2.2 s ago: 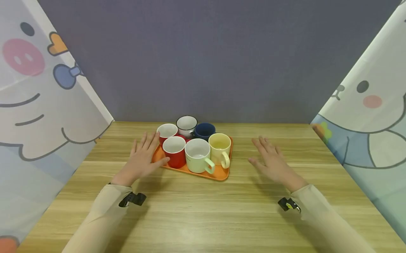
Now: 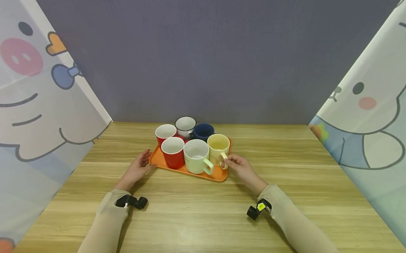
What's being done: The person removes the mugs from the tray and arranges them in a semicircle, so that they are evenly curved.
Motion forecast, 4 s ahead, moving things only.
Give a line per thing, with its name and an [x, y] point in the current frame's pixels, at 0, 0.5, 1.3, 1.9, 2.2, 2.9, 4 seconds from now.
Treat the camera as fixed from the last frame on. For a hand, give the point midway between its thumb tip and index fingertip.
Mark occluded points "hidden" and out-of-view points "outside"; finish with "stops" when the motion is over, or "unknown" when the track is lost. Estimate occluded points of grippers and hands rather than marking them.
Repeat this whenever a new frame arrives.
yellow mug: [218, 150] [218, 150] [225, 144] [231, 138] [236, 134] [248, 134] [250, 143]
right hand: [224, 164] [225, 162] [233, 155] [241, 149] [246, 145] [257, 144] [259, 150]

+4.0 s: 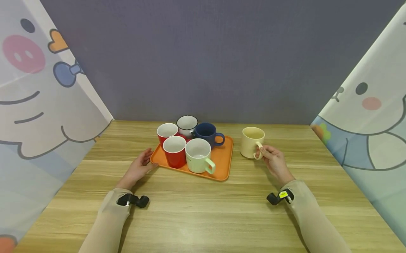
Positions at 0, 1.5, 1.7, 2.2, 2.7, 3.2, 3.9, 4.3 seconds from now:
right hand: [261, 150] [263, 156] [264, 156] [273, 146] [269, 133] [256, 130] [227, 145] [217, 156]

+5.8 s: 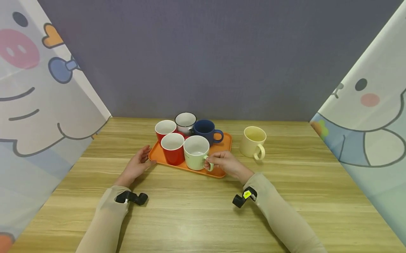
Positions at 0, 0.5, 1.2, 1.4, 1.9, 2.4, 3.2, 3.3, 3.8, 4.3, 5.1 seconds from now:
pale green mug: [196, 153] [197, 152] [206, 143] [210, 138] [220, 130] [235, 120] [257, 112] [259, 111] [268, 110] [272, 112] [268, 123]
right hand: [205, 164] [206, 163] [218, 155] [223, 151] [234, 142] [249, 131] [270, 121] [272, 120] [280, 118] [283, 120] [278, 131]

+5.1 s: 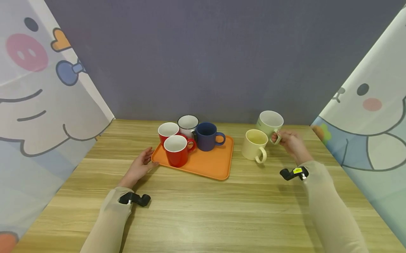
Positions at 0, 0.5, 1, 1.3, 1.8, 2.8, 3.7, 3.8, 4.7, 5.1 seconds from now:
pale green mug: [270, 125] [267, 131] stops
right hand: [279, 133] [277, 138] [276, 140] [276, 140] [276, 140] [286, 132] [249, 132] [244, 133] [209, 146] [200, 148]

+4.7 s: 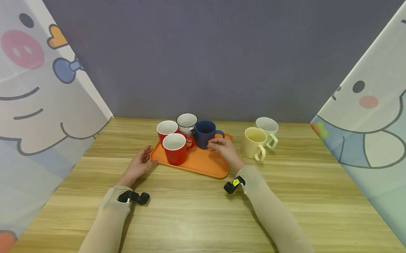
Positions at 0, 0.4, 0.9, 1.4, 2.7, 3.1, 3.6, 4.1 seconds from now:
red mug with white interior: [175, 149] [175, 149] [175, 149] [175, 149] [182, 150] [182, 150] [184, 151] [190, 146]
right hand: [209, 144] [199, 146] [194, 144] [195, 146] [190, 156] [189, 157] [191, 156] [199, 151]

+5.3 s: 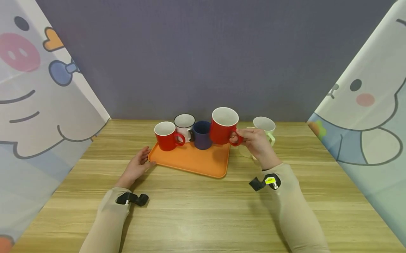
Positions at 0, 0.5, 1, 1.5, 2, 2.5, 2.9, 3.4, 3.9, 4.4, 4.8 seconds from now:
red mug with white interior: [224, 126] [241, 119] [258, 115] [269, 115] [283, 117] [294, 122] [294, 127] [291, 133] [288, 136] [284, 136] [284, 136]
right hand: [237, 134] [255, 126] [270, 121] [282, 120] [295, 122] [305, 126] [305, 132] [300, 138] [296, 139] [292, 140] [291, 140]

